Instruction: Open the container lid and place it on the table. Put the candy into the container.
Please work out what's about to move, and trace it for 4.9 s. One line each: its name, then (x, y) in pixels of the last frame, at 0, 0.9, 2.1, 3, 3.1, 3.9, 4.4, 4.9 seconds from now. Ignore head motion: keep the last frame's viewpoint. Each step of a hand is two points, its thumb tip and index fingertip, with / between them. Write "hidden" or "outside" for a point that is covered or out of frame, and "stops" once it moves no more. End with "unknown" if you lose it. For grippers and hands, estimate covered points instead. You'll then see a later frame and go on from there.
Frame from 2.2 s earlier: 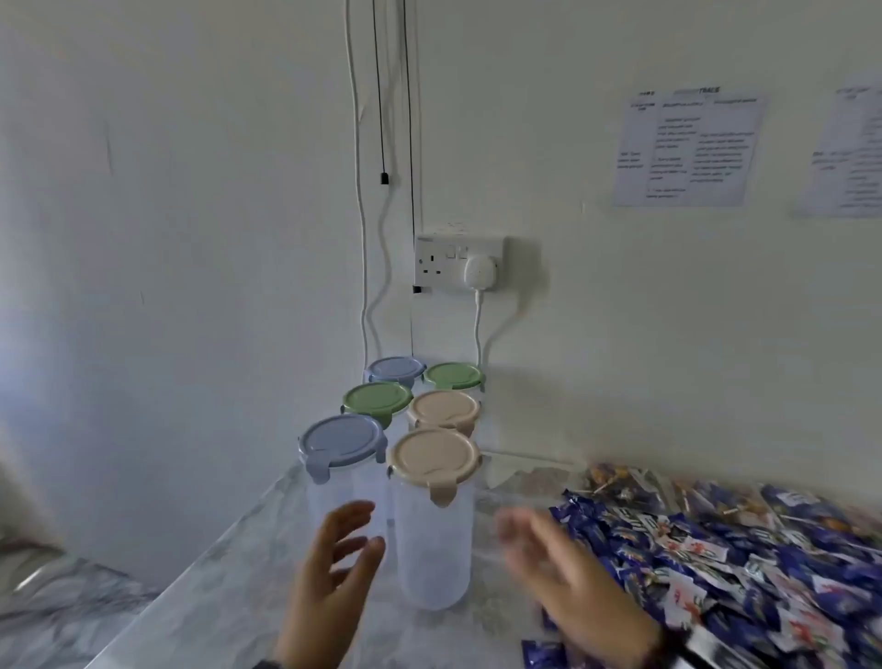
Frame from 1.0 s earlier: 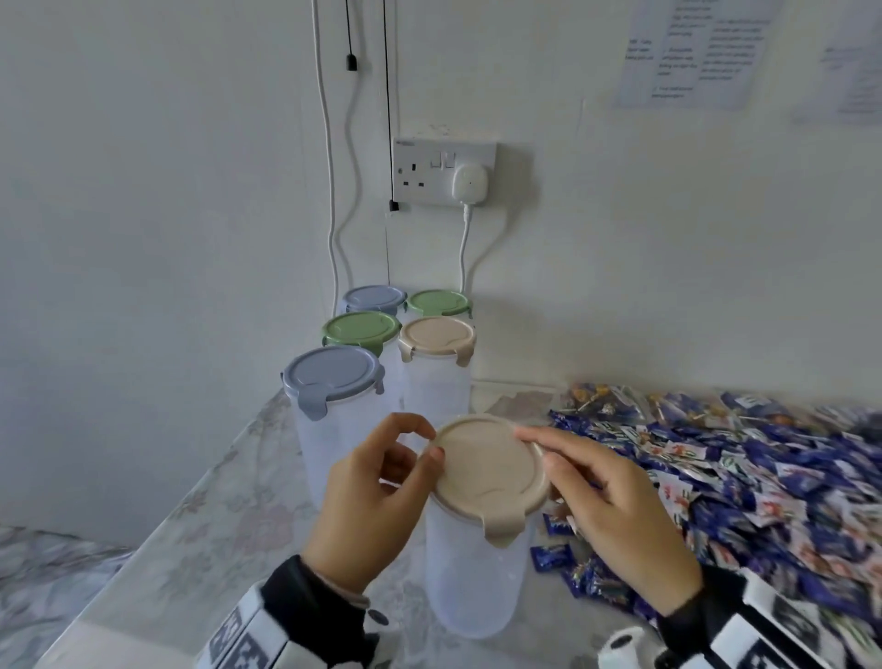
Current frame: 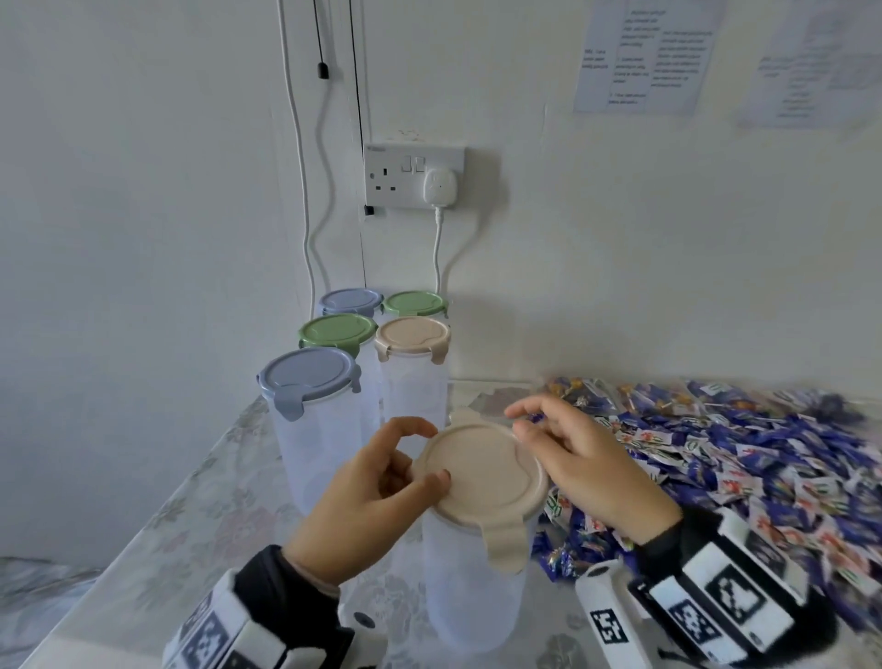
clear plastic container: (475, 579) (478, 573) (474, 533) (466, 476) (465, 477) (492, 476) stops
beige clip-on lid: (480, 475) (481, 468) (323, 599) hidden hidden (318, 597) stops
left hand: (447, 478)/(445, 435) (459, 484)/(468, 439) (340, 635)/(324, 578) (448, 453)/(443, 414) (457, 449)/(442, 411) (670, 486)/(660, 460) (689, 531)/(649, 477) (659, 498)/(629, 470)
right hand: (512, 423)/(499, 415) (525, 445)/(532, 440) (544, 465)/(493, 429) (516, 428)/(502, 393) (515, 429)/(501, 393) (709, 469)/(704, 447) (706, 500)/(685, 443) (707, 459)/(684, 432)

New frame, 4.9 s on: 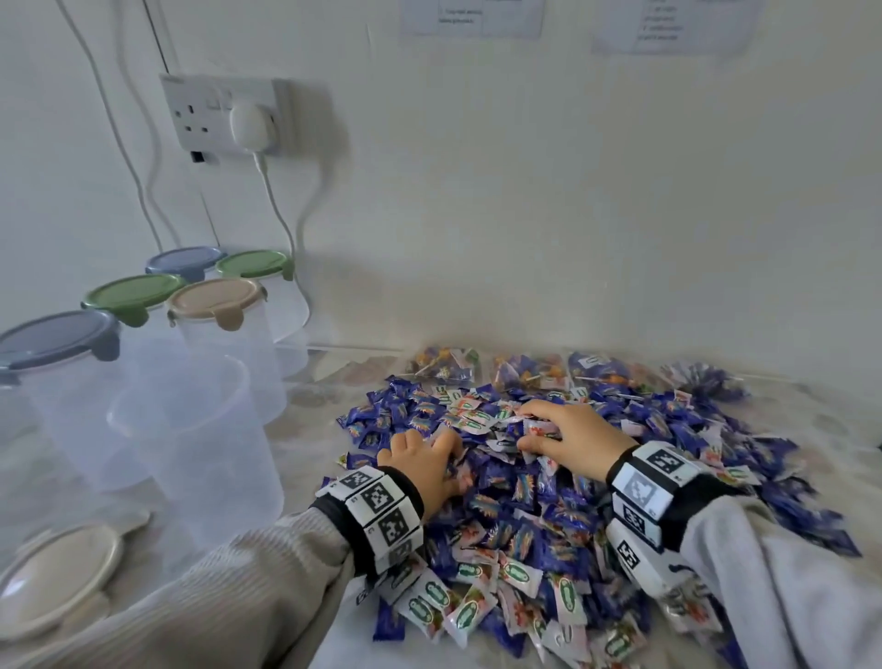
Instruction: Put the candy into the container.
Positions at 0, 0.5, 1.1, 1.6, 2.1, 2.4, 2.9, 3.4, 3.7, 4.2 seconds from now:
handful of wrapped candies: hidden (411, 434) (205, 326) (199, 427) (194, 513) (194, 513) hidden hidden hidden hidden
handful of wrapped candies: (537, 428) (540, 395) (483, 370) (419, 371) (290, 310) (171, 344) (159, 307) (154, 340) (166, 413) hidden
left hand: (464, 480)/(446, 448) (408, 439)/(414, 426) (236, 332)/(230, 318) (231, 375)/(209, 355) (171, 415)/(147, 345) (184, 421)/(146, 354) (189, 426)/(141, 355) (196, 420)/(141, 356) (196, 417)/(146, 355) (206, 414)/(128, 339)
right hand: (515, 440)/(511, 409) (519, 401)/(515, 378) (457, 377)/(454, 348) (394, 388)/(381, 375) (264, 325)/(263, 325) (141, 380)/(146, 362) (84, 298)/(111, 292) (97, 341)/(111, 342) (103, 367)/(121, 362) (249, 335)/(234, 341)

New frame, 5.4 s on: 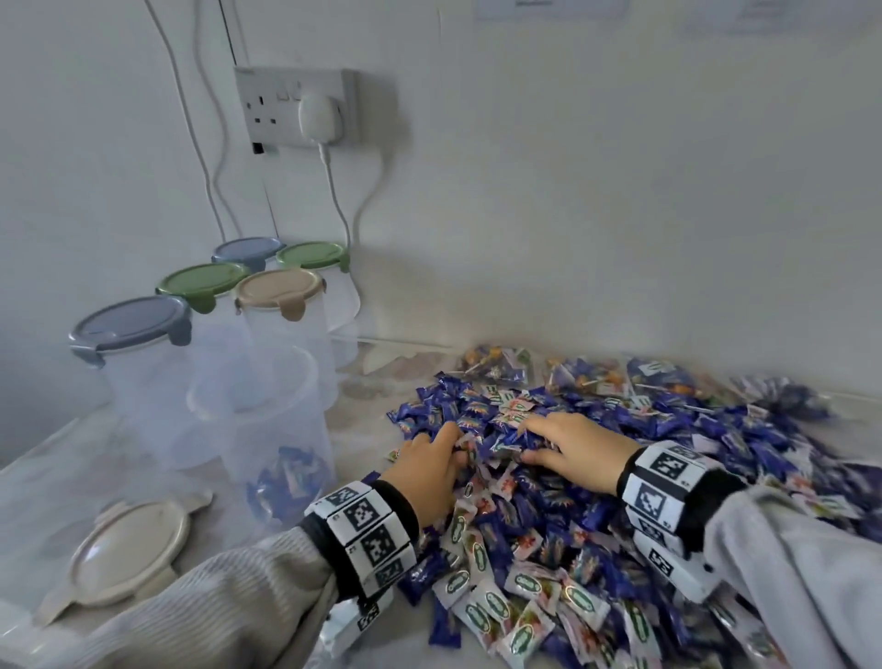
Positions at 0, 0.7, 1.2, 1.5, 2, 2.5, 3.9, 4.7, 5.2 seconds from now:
handful of wrapped candies: hidden (285, 306) (268, 368) hidden hidden hidden hidden hidden hidden
handful of wrapped candies: hidden (493, 384) (484, 381) (475, 372) (279, 309) hidden hidden hidden hidden
handful of wrapped candies: hidden hidden hidden hidden hidden hidden hidden (474, 498) (378, 328)
handful of wrapped candies: hidden hidden hidden hidden hidden hidden hidden (571, 466) (539, 410)
left hand: (457, 447)/(455, 441) (275, 288)/(267, 291) (287, 314)/(273, 325) (278, 339)/(288, 345) (257, 414)/(210, 332) (265, 425)/(222, 343) (486, 599)/(461, 480) (484, 502)/(481, 485) (387, 310)/(391, 317)
right hand: (517, 453)/(510, 428) (477, 392)/(483, 375) (464, 389)/(466, 363) (454, 382)/(457, 353) (249, 313)/(247, 300) (198, 266)/(210, 303) (598, 646)/(539, 495) (547, 478)/(548, 467) (510, 424)/(515, 416)

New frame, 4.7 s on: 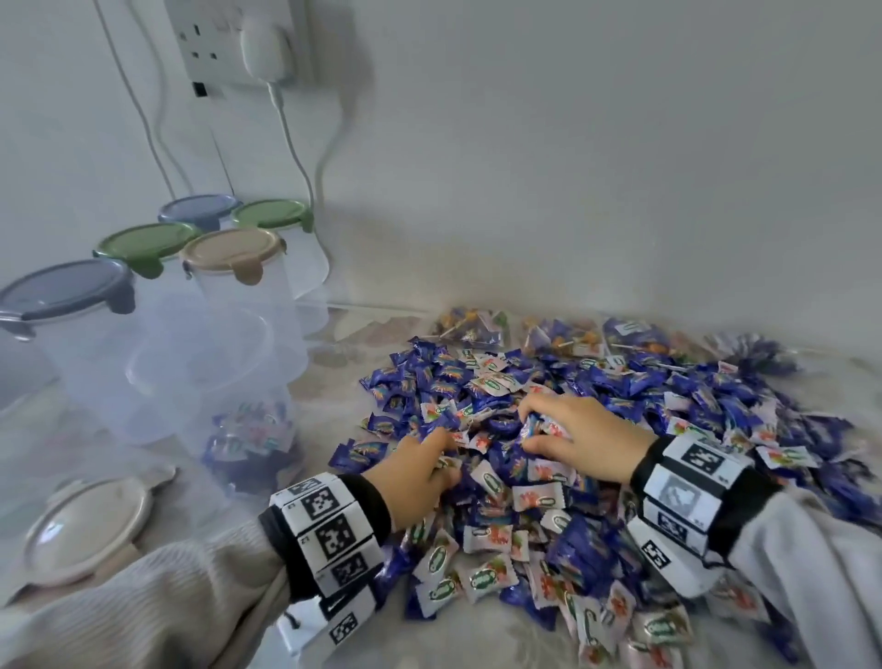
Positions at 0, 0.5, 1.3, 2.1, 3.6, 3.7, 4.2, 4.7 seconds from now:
handful of wrapped candies: (448, 462) (333, 287) (193, 344) hidden hidden hidden hidden hidden
handful of wrapped candies: (544, 428) (512, 373) (423, 332) (174, 303) hidden hidden hidden hidden
handful of wrapped candies: hidden hidden hidden hidden hidden hidden (478, 451) (339, 266)
handful of wrapped candies: hidden hidden hidden hidden hidden hidden (540, 435) (527, 351)
left hand: (458, 466)/(455, 449) (342, 267)/(346, 275) (199, 326)/(218, 330) (164, 380)/(167, 309) (512, 539)/(506, 441) (504, 521)/(502, 440) (477, 446)/(466, 444) (321, 269)/(319, 292)
right hand: (520, 440)/(521, 429) (482, 388)/(487, 379) (390, 350)/(396, 335) (139, 311)/(139, 299) (540, 539)/(520, 442) (535, 520)/(517, 438) (522, 447)/(535, 445) (503, 356)/(509, 367)

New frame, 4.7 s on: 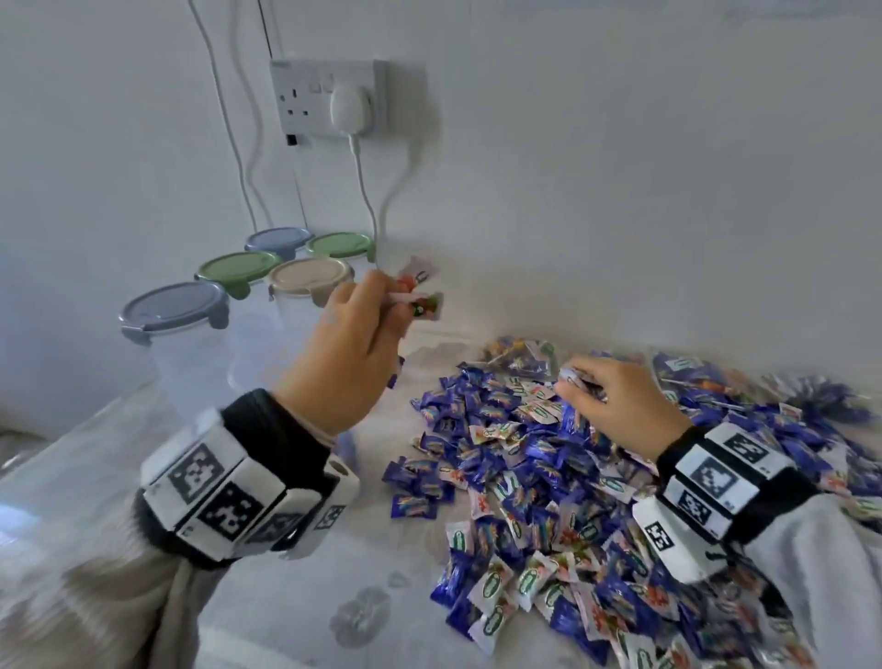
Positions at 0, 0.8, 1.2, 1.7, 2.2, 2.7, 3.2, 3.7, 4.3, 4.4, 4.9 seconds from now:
handful of wrapped candies: (579, 379) (474, 334) (306, 309) hidden hidden hidden hidden hidden hidden hidden hidden
handful of wrapped candies: hidden hidden hidden hidden hidden hidden (503, 539) (470, 474) (284, 329) (277, 352) hidden
handful of wrapped candies: hidden hidden hidden hidden hidden hidden (600, 541) (574, 440) (468, 352) (438, 339) (283, 313)
left hand: (402, 296)/(398, 316) (308, 358)/(297, 362) (311, 385)/(263, 323) (306, 390)/(265, 326) (335, 387)/(321, 334) (513, 646)/(522, 505) (494, 558)/(506, 504) (457, 481)/(468, 470) (301, 330)/(279, 326) (311, 359)/(284, 358) (311, 382)/(256, 322)
right hand: (555, 383)/(561, 394) (447, 344)/(462, 359) (267, 274)/(295, 285) (229, 308)/(249, 325) (408, 371)/(398, 360) outside/(564, 545) (587, 557)/(558, 505) (549, 447)/(534, 418) (439, 366)/(434, 353) (417, 354)/(410, 337) (271, 339)/(272, 314)

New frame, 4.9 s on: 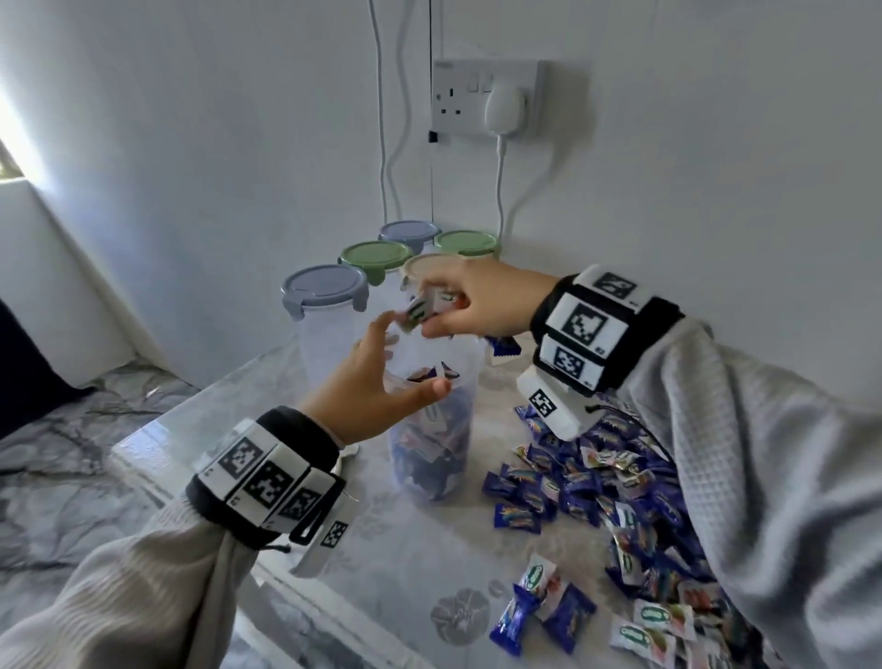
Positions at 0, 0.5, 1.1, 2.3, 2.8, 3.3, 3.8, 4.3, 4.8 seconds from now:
handful of wrapped candies: (430, 306) (425, 336) hidden hidden hidden hidden hidden hidden hidden
handful of wrapped candies: hidden hidden hidden hidden (590, 318) (450, 344) (426, 366) hidden hidden
handful of wrapped candies: hidden hidden hidden (759, 525) (730, 432) (632, 401) (481, 286) (432, 303) (422, 362)
left hand: (461, 380)/(401, 311) (449, 386)/(401, 317) (532, 421)/(538, 396) (668, 498)/(652, 475) (597, 323)/(578, 310) (483, 360)/(456, 352) (461, 394)/(401, 303) (444, 390)/(401, 314) (442, 391)/(401, 320)
right hand: (418, 330)/(418, 306) (393, 282)/(405, 297) (577, 382)/(563, 385) (735, 530)/(719, 505) (700, 443)/(689, 418) (604, 417)/(599, 405) (470, 309)/(460, 287) (401, 321)/(394, 295) (426, 380)/(404, 368)

